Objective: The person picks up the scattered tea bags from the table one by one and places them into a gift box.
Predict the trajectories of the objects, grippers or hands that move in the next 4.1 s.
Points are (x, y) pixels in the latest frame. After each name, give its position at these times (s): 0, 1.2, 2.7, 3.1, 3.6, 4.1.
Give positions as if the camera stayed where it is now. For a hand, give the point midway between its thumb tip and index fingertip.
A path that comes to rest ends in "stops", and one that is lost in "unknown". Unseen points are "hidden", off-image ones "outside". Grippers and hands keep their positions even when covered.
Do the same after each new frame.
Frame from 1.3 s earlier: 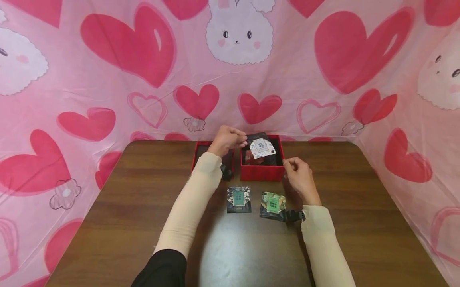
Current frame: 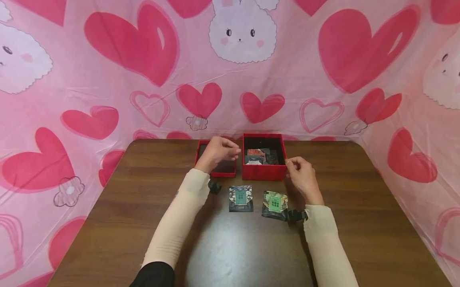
teal patterned tea bag: (241, 199) (241, 199) (242, 199) (242, 197) (246, 189) (250, 176)
left hand: (240, 150) (234, 193) (234, 189) (234, 185) (238, 177) (242, 165)

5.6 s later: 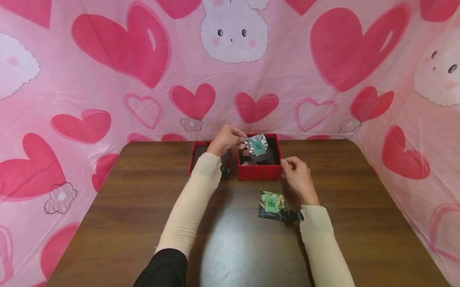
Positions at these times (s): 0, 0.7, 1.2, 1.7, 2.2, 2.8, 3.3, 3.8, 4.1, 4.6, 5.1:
teal patterned tea bag: (258, 147) (260, 157) stops
light green tea bag: (271, 205) (271, 205) (271, 205) (271, 205) (271, 205) (271, 205) (276, 206) (271, 203) (269, 200) (268, 190) (266, 171)
left hand: (246, 139) (249, 148) (257, 161) (267, 178) (266, 193) (264, 197) (266, 197) (263, 191) (261, 188) (258, 178) (257, 159)

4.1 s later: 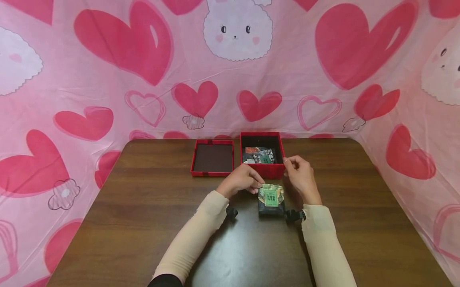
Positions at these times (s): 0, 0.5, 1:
light green tea bag: (271, 199) (270, 189) (269, 170)
left hand: (264, 187) (261, 176) (260, 158)

